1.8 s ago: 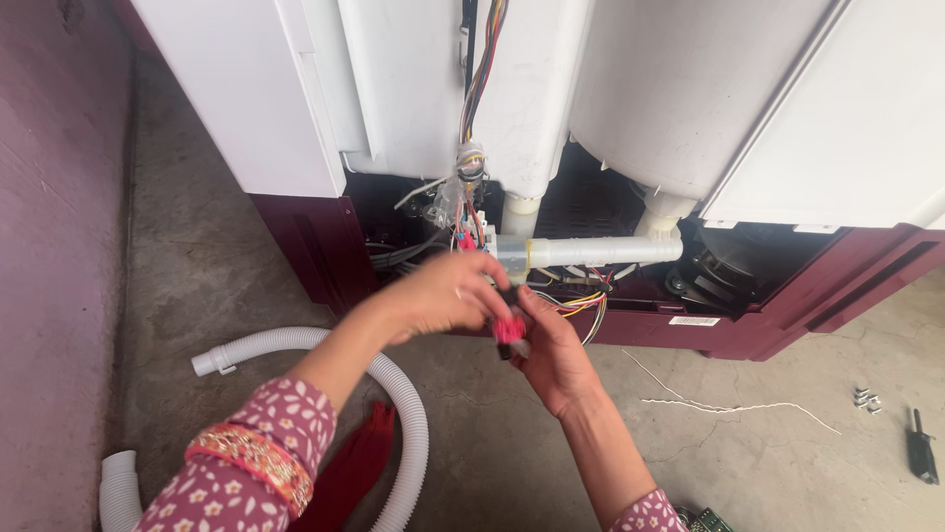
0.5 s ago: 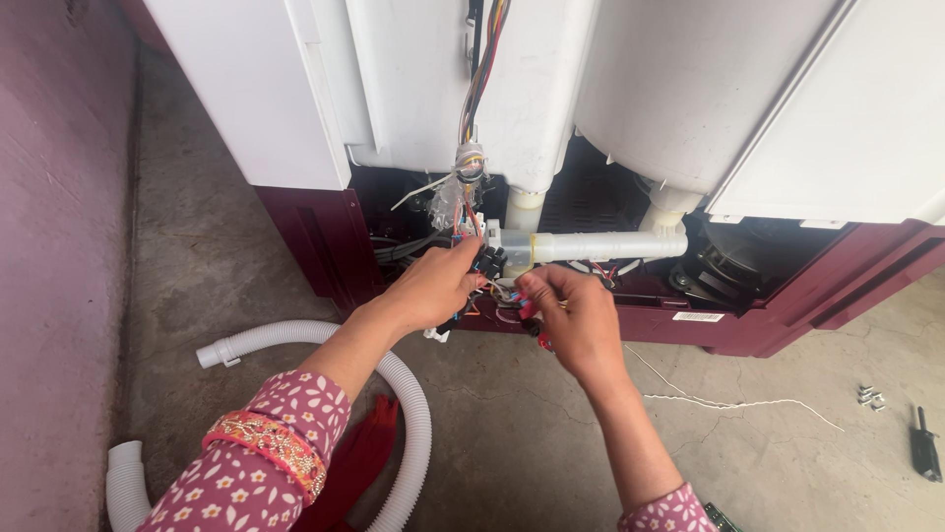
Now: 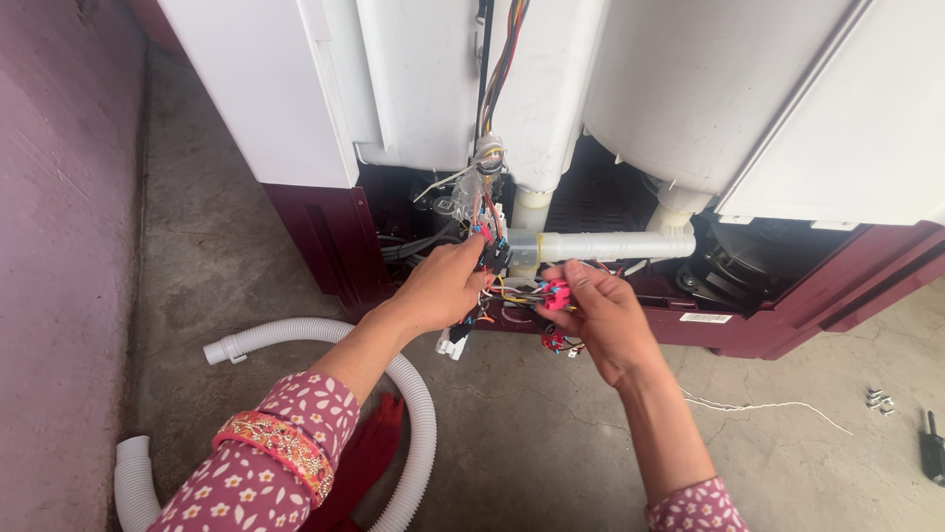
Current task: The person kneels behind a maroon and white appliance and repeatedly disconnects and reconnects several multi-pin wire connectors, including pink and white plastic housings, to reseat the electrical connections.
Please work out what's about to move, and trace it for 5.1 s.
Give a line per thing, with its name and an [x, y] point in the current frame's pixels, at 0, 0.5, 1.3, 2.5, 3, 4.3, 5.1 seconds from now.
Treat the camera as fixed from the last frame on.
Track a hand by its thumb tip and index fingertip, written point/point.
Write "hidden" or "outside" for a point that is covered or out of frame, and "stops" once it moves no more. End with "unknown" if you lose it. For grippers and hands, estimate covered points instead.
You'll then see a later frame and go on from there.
wire bundle with pink, black and white connectors: [529, 296] [532, 297] [530, 304] [578, 265] [563, 278] [566, 254] [562, 248]
left hand: [489, 275]/[481, 256] [481, 296]/[490, 271] [485, 283]/[499, 261] [538, 233]/[525, 210] [545, 213]/[517, 212] [509, 257]/[491, 256] [537, 175]/[535, 193]
right hand: [576, 264]/[549, 275] [560, 276]/[561, 257] [538, 305]/[546, 293] [587, 271]/[566, 226] [564, 229]/[541, 225] [571, 192]/[574, 173] [567, 210]/[558, 192]

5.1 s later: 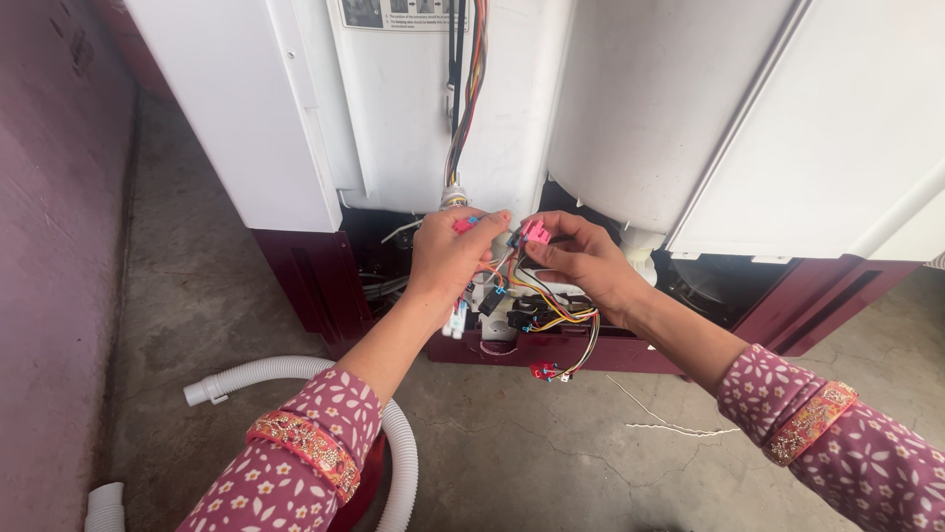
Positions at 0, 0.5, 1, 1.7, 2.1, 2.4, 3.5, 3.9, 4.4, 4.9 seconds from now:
wire bundle with pink, black and white connectors: [532, 281] [537, 285] [562, 279] [559, 287] [563, 285] [562, 287] [556, 302] [556, 302] [563, 304] [577, 297]
left hand: [505, 217]/[505, 231] [501, 222]/[504, 237] [547, 293]/[528, 288] [533, 269]/[543, 267] [539, 247]/[542, 256] [534, 244]/[535, 253] [535, 296]/[532, 254] [543, 265]/[544, 244] [512, 296]/[527, 264] [537, 270]/[549, 246]
right hand: [536, 246]/[527, 229] [552, 266]/[544, 237] [587, 237]/[584, 209] [597, 250]/[590, 228] [590, 226]/[595, 220] [576, 254]/[581, 234] [555, 304]/[560, 269] [566, 302]/[555, 288] [597, 291]/[588, 270] [599, 258]/[591, 266]

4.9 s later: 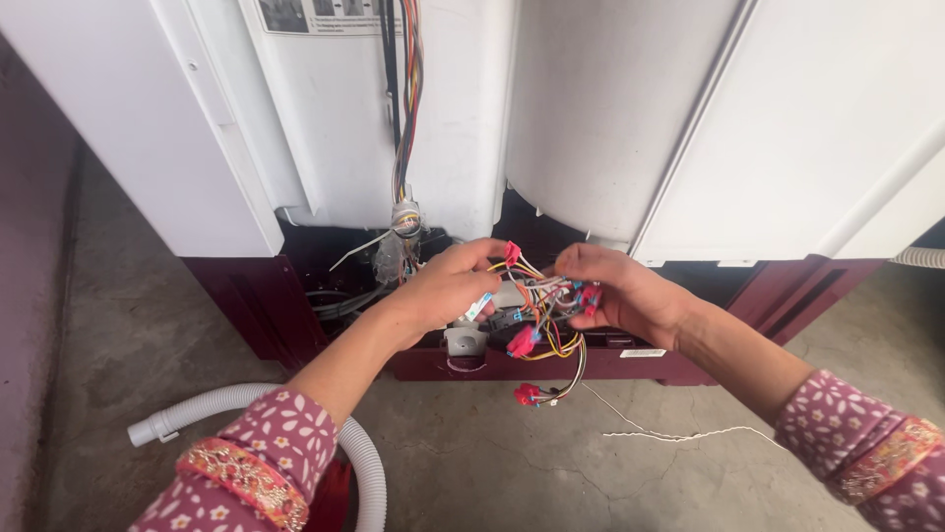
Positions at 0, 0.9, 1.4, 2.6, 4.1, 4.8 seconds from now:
wire bundle with pink, black and white connectors: [542, 307] [547, 302] [542, 307] [520, 296] [517, 281] [515, 291]
left hand: [499, 282]/[513, 255] [502, 263]/[527, 257] [510, 281]/[518, 269] [472, 228]/[478, 218] [487, 220]/[482, 249] [469, 214]/[479, 250]
right hand: [562, 267]/[555, 275] [544, 255]/[541, 250] [535, 252]/[533, 246] [521, 270]/[515, 251] [545, 267]/[548, 215] [539, 288]/[542, 231]

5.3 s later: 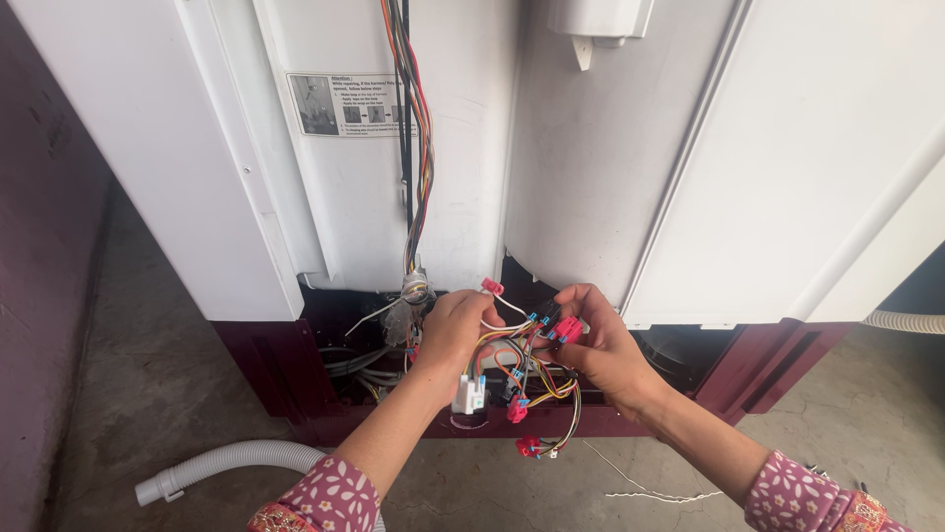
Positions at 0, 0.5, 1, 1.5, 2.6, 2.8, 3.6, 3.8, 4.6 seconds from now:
wire bundle with pink, black and white connectors: [520, 359] [525, 361] [527, 357] [530, 361] [539, 365] [531, 365] stops
left hand: [487, 295]/[494, 319] [502, 298]/[513, 322] [497, 290]/[510, 312] [504, 290]/[518, 314] [527, 319]/[527, 303] [495, 310]/[500, 292] [476, 355]/[478, 336] [488, 355]/[490, 335] [480, 331]/[484, 333]
right hand: [551, 351]/[556, 302] [562, 334]/[551, 302] [564, 317]/[553, 290] [567, 317]/[553, 288] [562, 355]/[549, 296] [573, 367]/[558, 316] [595, 386]/[568, 375] [546, 370]/[551, 344] [557, 364]/[558, 333]

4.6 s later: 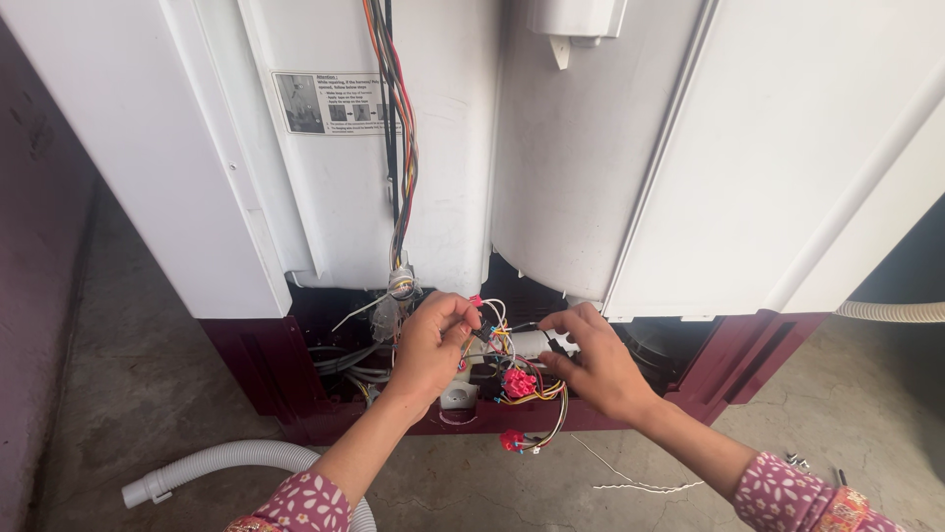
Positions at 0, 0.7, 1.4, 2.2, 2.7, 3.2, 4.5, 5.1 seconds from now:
wire bundle with pink, black and white connectors: [517, 362] [505, 363] [511, 357] [543, 344] [543, 353] [541, 355] [533, 364] [524, 361]
left hand: [468, 327]/[472, 329] [453, 329]/[459, 329] [495, 310]/[488, 305] [514, 327]/[515, 318] [517, 373]/[522, 346] [535, 355]/[518, 314] [526, 318]/[526, 311] [509, 292]/[514, 293]
right hand: [544, 359]/[545, 328] [541, 345]/[542, 340] [510, 377]/[499, 351] [544, 336]/[526, 344] [553, 333]/[541, 356] [547, 347]/[530, 360] [569, 342]/[574, 322] [554, 350]/[552, 295]

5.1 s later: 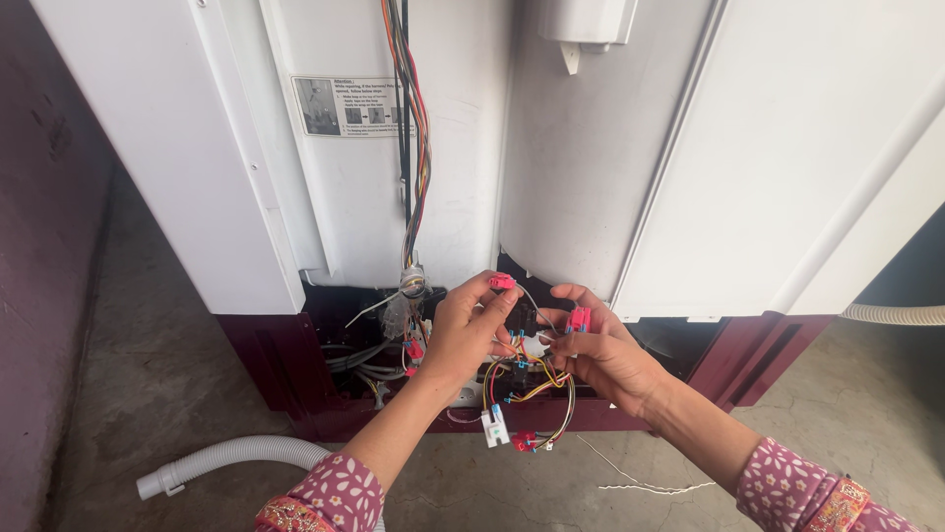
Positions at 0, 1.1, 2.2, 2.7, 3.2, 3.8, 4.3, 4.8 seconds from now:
wire bundle with pink, black and white connectors: [529, 359] [533, 351] [523, 364] [516, 369] [504, 377] [508, 382] [516, 383] [530, 391]
long multicolored wire harness with tied plastic wrap: [412, 279] [412, 279] [412, 279] [408, 281] [429, 275] [430, 273] [432, 292] [450, 277]
left hand: [515, 292]/[519, 294] [499, 286]/[501, 289] [496, 301]/[496, 299] [401, 285]/[392, 279] [410, 346]/[417, 315] [420, 342]/[432, 328] [456, 365]/[446, 352] [467, 347]/[465, 334]
right hand: [558, 348]/[556, 296] [554, 325]/[566, 320] [506, 319]/[525, 293] [512, 305]/[503, 311] [478, 326]/[478, 325] [495, 333]/[491, 332] [505, 339]/[501, 337] [513, 348]/[505, 340]

